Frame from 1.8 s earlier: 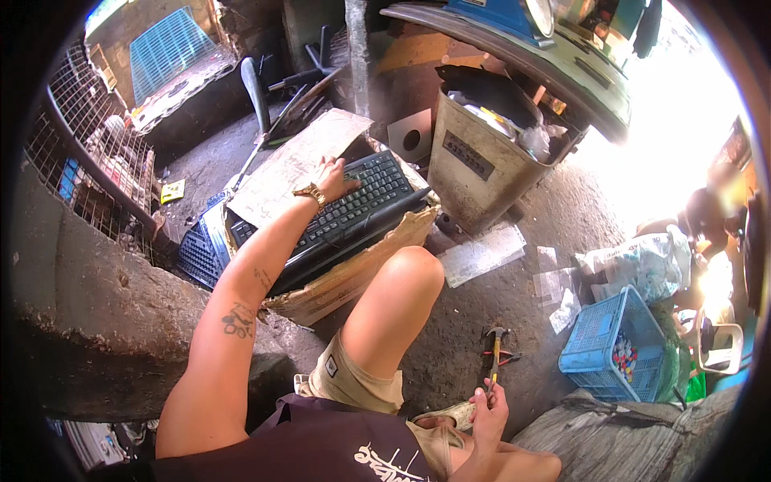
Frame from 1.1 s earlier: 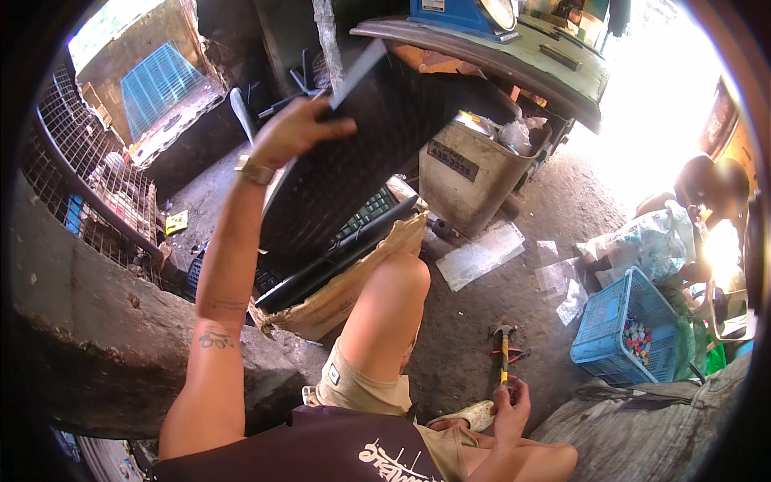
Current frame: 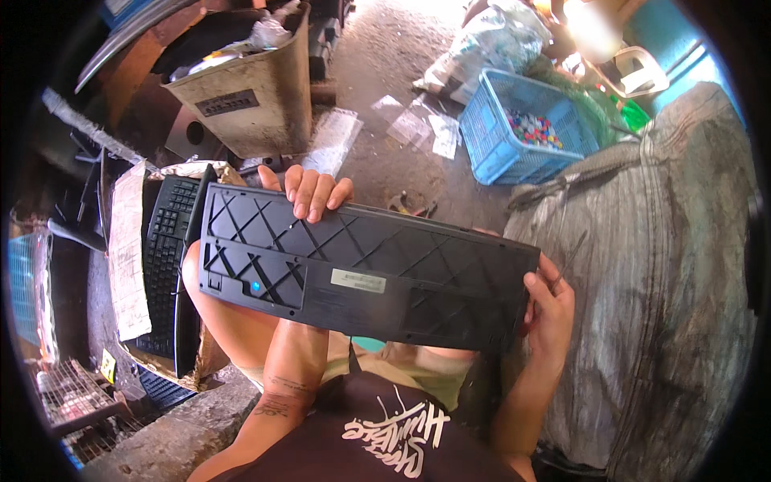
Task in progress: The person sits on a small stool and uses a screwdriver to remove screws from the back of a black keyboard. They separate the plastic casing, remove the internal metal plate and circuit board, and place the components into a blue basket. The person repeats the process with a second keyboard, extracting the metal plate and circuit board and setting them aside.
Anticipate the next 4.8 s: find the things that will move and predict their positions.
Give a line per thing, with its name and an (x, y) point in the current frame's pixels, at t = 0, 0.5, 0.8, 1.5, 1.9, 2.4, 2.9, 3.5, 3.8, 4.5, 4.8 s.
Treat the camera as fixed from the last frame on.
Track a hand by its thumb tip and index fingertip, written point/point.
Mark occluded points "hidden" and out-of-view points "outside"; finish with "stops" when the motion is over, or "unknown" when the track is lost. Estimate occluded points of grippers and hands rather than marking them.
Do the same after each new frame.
black keyboard: (365, 268) (355, 286) (354, 292) (359, 279) (356, 279) (348, 283) stops
red-handled screwdriver: (529, 308) (520, 261) (533, 256) (542, 305) (527, 301) (503, 306) (514, 305) (518, 300) (522, 307) (428, 310) (426, 304)
left hand: (267, 169)/(286, 203) (276, 202)/(298, 224) (339, 277)/(341, 262) (405, 356)/(429, 327) (403, 344)/(424, 321) (485, 310)/(501, 294) (484, 304)/(499, 299) (505, 307)/(506, 297) (504, 318)/(504, 300) (423, 322)/(416, 312) (430, 313)/(425, 304)
right hand: (529, 274)/(531, 253) (502, 255)/(510, 237) (545, 283)/(542, 252) (557, 316)/(575, 299) (534, 308)/(552, 298) (498, 331)/(514, 312) (517, 336)/(531, 318) (535, 332)/(541, 300) (548, 331)/(554, 291) (450, 339)/(460, 308) (453, 324)/(457, 296)

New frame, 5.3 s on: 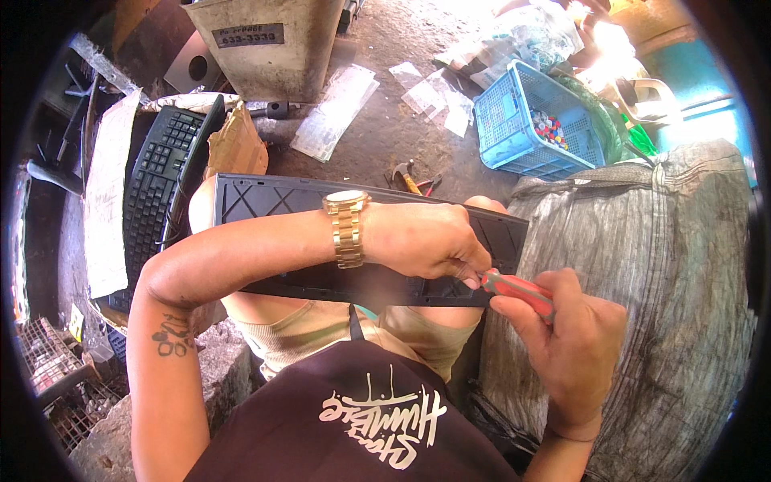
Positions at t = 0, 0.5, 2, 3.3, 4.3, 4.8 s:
black keyboard: (371, 243) (371, 243) (374, 212) (378, 198) stops
red-handled screwdriver: (496, 282) (495, 286) (536, 263) (363, 143) hidden hidden
left hand: (471, 286)/(464, 279) (474, 296)/(474, 282) (391, 167)/(351, 172) (348, 178)/(373, 165) (332, 202)/(355, 196) (346, 207)/(354, 188)
right hand: (501, 308)/(542, 297) (521, 323)/(530, 300) (559, 287)/(565, 259) (400, 132)/(395, 116) (343, 185)/(354, 152) (356, 206)/(344, 153)

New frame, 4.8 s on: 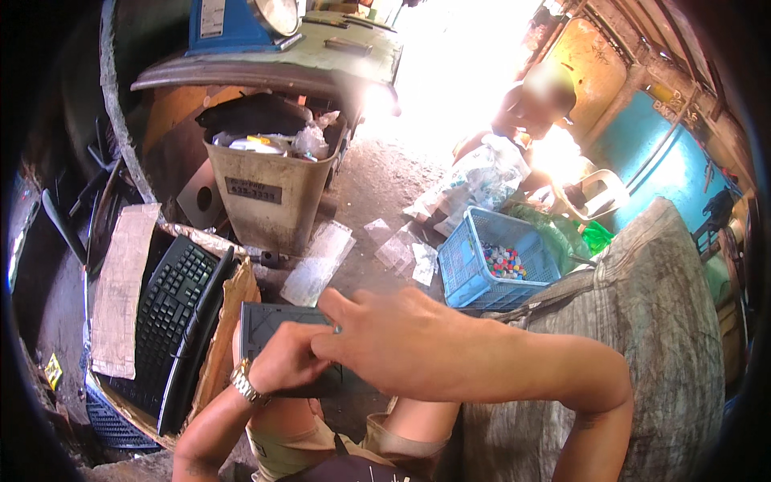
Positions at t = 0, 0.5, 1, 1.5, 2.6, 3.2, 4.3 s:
red-handled screwdriver: hidden hidden (252, 302) (247, 322) hidden (335, 364) (358, 429)
left hand: (334, 358)/(340, 345) (331, 347)/(329, 334) (267, 323)/(263, 317) (268, 340)/(269, 332) (244, 353)/(245, 336) (332, 392)/(339, 378) (339, 422)/(350, 405)
right hand: (346, 362)/(339, 333) (329, 351)/(326, 325) (268, 297)/(265, 278) (260, 316)/(260, 304) (278, 373)/(265, 363) (336, 371)/(328, 331) (365, 456)/(369, 431)

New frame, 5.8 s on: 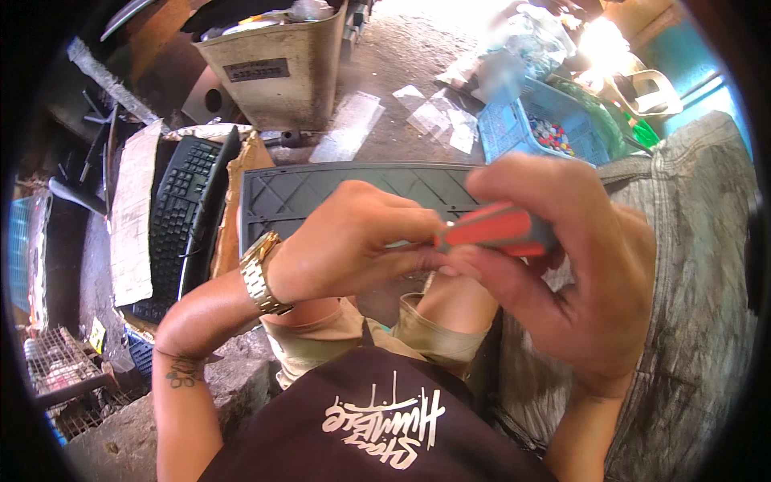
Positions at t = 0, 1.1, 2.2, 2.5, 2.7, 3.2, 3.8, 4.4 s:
black keyboard: (371, 217) (371, 217) (371, 217) (371, 217) (371, 217) (388, 219) (392, 224) (393, 211)
red-handled screwdriver: (460, 235) (495, 286) (498, 273) (526, 249) (556, 268) (521, 297) (572, 300) (568, 251)
left hand: (431, 263)/(439, 247) (441, 288)/(466, 274) (447, 278)/(470, 263) (479, 247)/(508, 209) (442, 119)/(426, 44) (391, 181)/(374, 162) (381, 183)/(372, 161) (389, 181)/(374, 162)
right hand: (456, 264)/(476, 183) (487, 311)/(527, 312) (530, 323)/(525, 274) (553, 304)/(557, 251) (532, 299)/(571, 252) (525, 326)/(542, 304) (576, 315)/(584, 302) (578, 270)/(577, 258)

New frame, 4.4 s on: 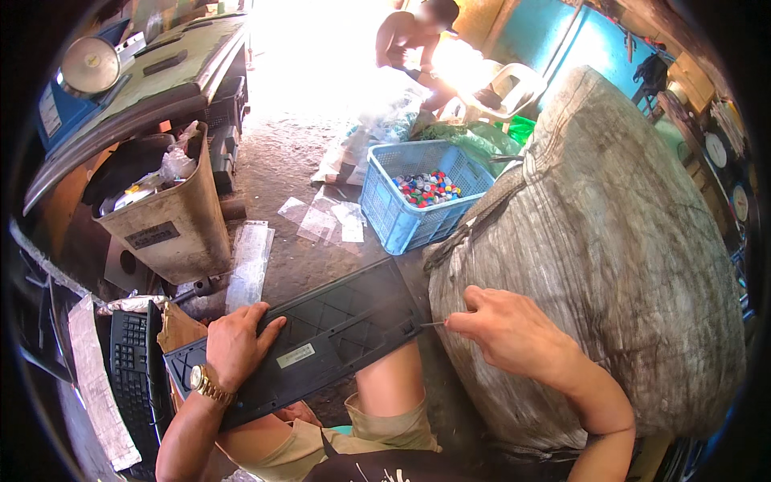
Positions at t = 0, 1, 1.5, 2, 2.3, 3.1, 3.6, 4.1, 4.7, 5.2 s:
black keyboard: (299, 341) (302, 345) (310, 343) (282, 357) (263, 364) (227, 373) (236, 383) stops
red-handled screwdriver: (448, 322) (465, 315) (464, 312) (476, 300) (262, 392) (197, 448) hidden hidden hidden (154, 467)
left hand: (280, 324)/(263, 310) (278, 321)/(264, 309) (317, 335)/(315, 321) (183, 377)/(177, 367) (226, 433)/(199, 404) (233, 426)/(218, 403) (223, 430)/(216, 410) (220, 434)/(207, 413) (224, 439)/(210, 428) (219, 431)/(197, 415)
right hand: (465, 333)/(461, 322) (482, 323)/(470, 288) (483, 316)/(480, 286) (529, 289)/(521, 268) (281, 385)/(285, 367) (219, 455)/(206, 446) (193, 458)/(180, 452) (190, 458)/(170, 446) (191, 477)/(172, 460) (167, 480)/(144, 463)

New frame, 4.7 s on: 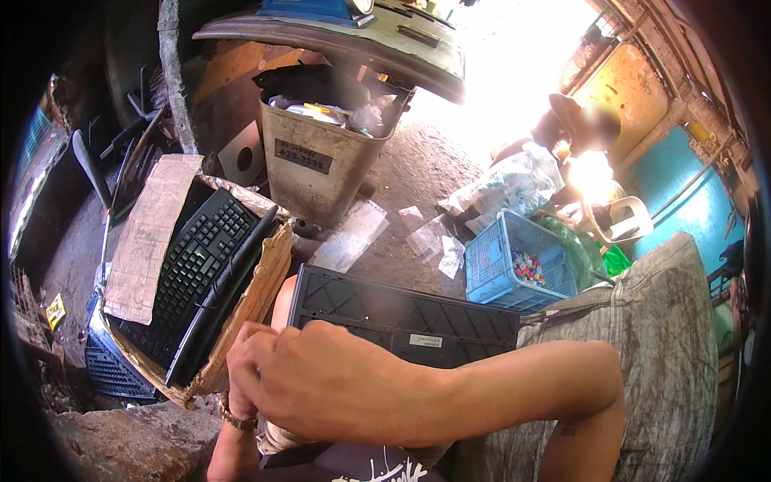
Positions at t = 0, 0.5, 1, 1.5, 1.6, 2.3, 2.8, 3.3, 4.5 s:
black keyboard: (407, 328) (407, 328) (385, 326) (383, 326) (383, 324) (430, 324) (426, 329) (430, 326) (390, 331)
red-handled screwdriver: hidden (257, 360) (420, 292) (413, 304) (410, 306) (573, 325) (497, 394) (509, 381) (524, 385)
left hand: (290, 366)/(282, 349) (296, 356)/(282, 331) (300, 368)/(310, 337) (291, 367)/(292, 366) (294, 368)/(294, 364) (304, 333)/(293, 313) (309, 336)/(298, 307) (302, 312)/(279, 271) (302, 360)/(284, 306)
right hand: (273, 388)/(263, 360) (265, 381)/(245, 349) (451, 286)/(450, 274) (445, 305)/(447, 290) (440, 309)/(443, 294) (602, 336)/(613, 315) (483, 385)/(493, 377) (490, 371)/(496, 362) (508, 372)/(510, 376)

